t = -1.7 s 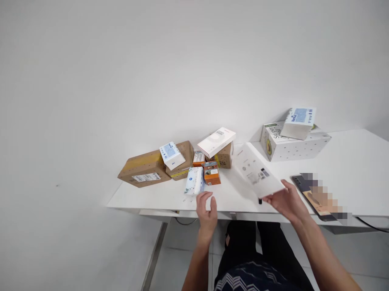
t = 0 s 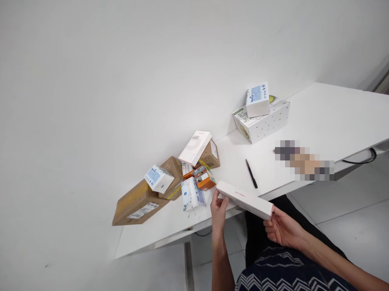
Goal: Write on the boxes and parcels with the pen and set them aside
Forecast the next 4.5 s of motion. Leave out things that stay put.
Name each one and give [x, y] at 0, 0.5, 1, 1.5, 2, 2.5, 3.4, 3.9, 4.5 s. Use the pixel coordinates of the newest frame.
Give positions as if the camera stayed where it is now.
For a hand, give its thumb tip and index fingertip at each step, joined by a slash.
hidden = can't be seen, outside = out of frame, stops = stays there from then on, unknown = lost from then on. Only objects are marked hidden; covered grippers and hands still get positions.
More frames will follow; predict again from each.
white power bank box: [244, 200] [247, 199] [246, 195] [241, 194] [235, 199] [245, 184] stops
black pen: [251, 174] [251, 174] [251, 174] [251, 174] [251, 170] [287, 140] [251, 166] [249, 167] [269, 155]
left hand: [226, 197]/[220, 187] [225, 194]/[221, 189] [222, 197]/[217, 189] [221, 202]/[215, 190] [218, 207]/[212, 197] [231, 194]/[222, 184] [244, 184]/[245, 177] stops
right hand: [264, 207]/[266, 216] [272, 194]/[272, 215] [266, 193]/[262, 186] [264, 187]/[259, 175] [256, 170]/[251, 172] [273, 145]/[275, 144] [243, 170]/[244, 173] [241, 170]/[243, 173] [261, 155]/[258, 160]

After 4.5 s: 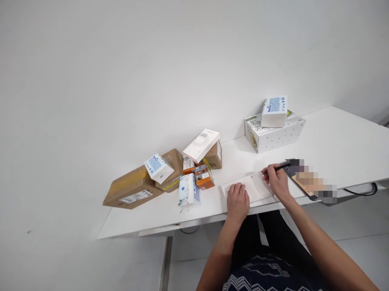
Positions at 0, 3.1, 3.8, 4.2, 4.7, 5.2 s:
white power bank box: [246, 192] [232, 188] [232, 188] [249, 190] [232, 173] [234, 148]
black pen: [276, 168] [266, 176] stops
smartphone: [307, 179] [256, 200] [257, 203] [292, 187] [308, 174] [307, 171]
right hand: [268, 166]/[262, 171] [258, 192]/[244, 193] [258, 194]/[241, 192] [295, 179]/[280, 178] [300, 174]/[306, 167] [297, 166]/[303, 157]

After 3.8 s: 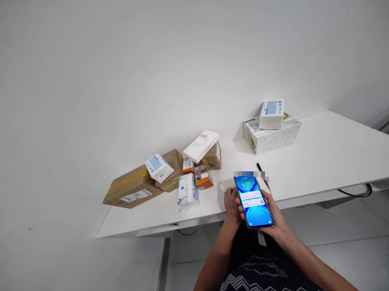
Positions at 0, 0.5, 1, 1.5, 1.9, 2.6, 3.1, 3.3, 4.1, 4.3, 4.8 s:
white power bank box: [230, 186] [247, 189] [230, 173] [232, 149] stops
smartphone: [253, 200] [288, 186] [304, 174] [302, 171] [308, 177] stops
blue and white tissue pack: [272, 114] [272, 114] [272, 114] [272, 114] [270, 111] [277, 141] [261, 198] [254, 200] [245, 190] stops
left hand: [240, 193]/[244, 193] [241, 207]/[242, 190] [237, 189]/[230, 178] [243, 158]/[232, 150] [245, 194]/[243, 188] [245, 195]/[244, 188] [238, 200]/[229, 182] [247, 203]/[232, 185] [250, 202]/[239, 187] [249, 200]/[236, 186] [247, 199]/[237, 185]
right hand: [255, 192]/[239, 191] [291, 178]/[277, 178] [296, 175]/[302, 167] [293, 167]/[299, 158] [256, 121]/[269, 106] [295, 136]/[285, 134] [277, 190]/[260, 192] [270, 192]/[258, 195] [257, 197]/[254, 183] [250, 197]/[249, 183] [250, 194]/[249, 182]

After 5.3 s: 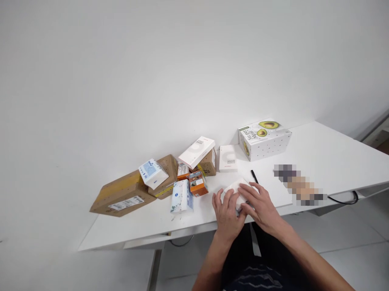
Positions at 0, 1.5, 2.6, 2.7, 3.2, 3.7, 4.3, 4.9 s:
black pen: [254, 177] [265, 181] [265, 182] [265, 182] [264, 182] [273, 180] [252, 174] [243, 178]
blue and white tissue pack: [238, 196] [240, 197] [225, 191] [227, 189] [232, 191] [235, 192] [236, 190] [233, 188]
left hand: [243, 204]/[239, 195] [245, 213]/[225, 189] [228, 199]/[214, 180] [229, 197]/[217, 179] [233, 199]/[225, 186] [235, 202]/[235, 194] [237, 201]/[239, 193] [238, 199]/[238, 189]
right hand: [244, 200]/[240, 188] [264, 186]/[267, 190] [264, 188]/[267, 192] [264, 187]/[267, 192] [264, 187]/[266, 191] [269, 180]/[273, 183] [242, 174]/[240, 175] [235, 178]/[236, 182]

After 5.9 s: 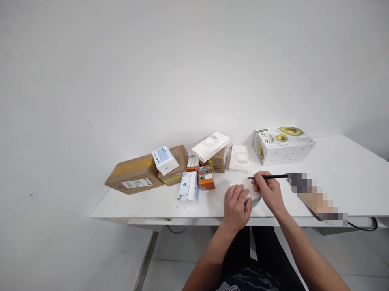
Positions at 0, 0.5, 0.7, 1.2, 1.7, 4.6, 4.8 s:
black pen: [269, 177] [263, 184] [264, 184] [265, 189] stops
smartphone: [315, 198] [315, 198] [315, 198] [312, 195] [325, 229] [266, 215] [301, 205]
right hand: [256, 174]/[256, 179] [261, 188]/[266, 195] [267, 188]/[272, 192] [301, 194]/[311, 190] [317, 220]/[319, 212] [267, 202]/[252, 201] [307, 195]/[290, 189]

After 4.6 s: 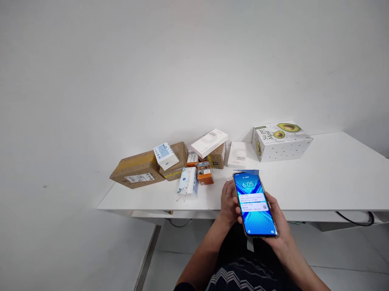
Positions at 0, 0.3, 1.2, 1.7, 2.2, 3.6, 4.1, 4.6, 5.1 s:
smartphone: [255, 204] [290, 196] [305, 193] [308, 196] stops
blue and white tissue pack: hidden [243, 188] [242, 151] [232, 145] stops
white avocado-print box: [281, 141] [281, 141] [281, 141] [281, 141] [286, 139] [244, 188] stops
left hand: [242, 195]/[243, 186] [246, 195]/[245, 188] [238, 164]/[244, 152] [251, 166]/[254, 152] [272, 148]/[270, 137] [222, 211]/[218, 203] [211, 191]/[213, 184] [221, 206]/[216, 195] [217, 203]/[216, 196]
right hand: [258, 194]/[245, 193] [297, 188]/[283, 183] [298, 195]/[301, 188] [303, 160]/[310, 154] [318, 138]/[312, 137] [274, 210]/[272, 202] [277, 192]/[271, 185] [272, 203]/[271, 192] [274, 208]/[271, 199]

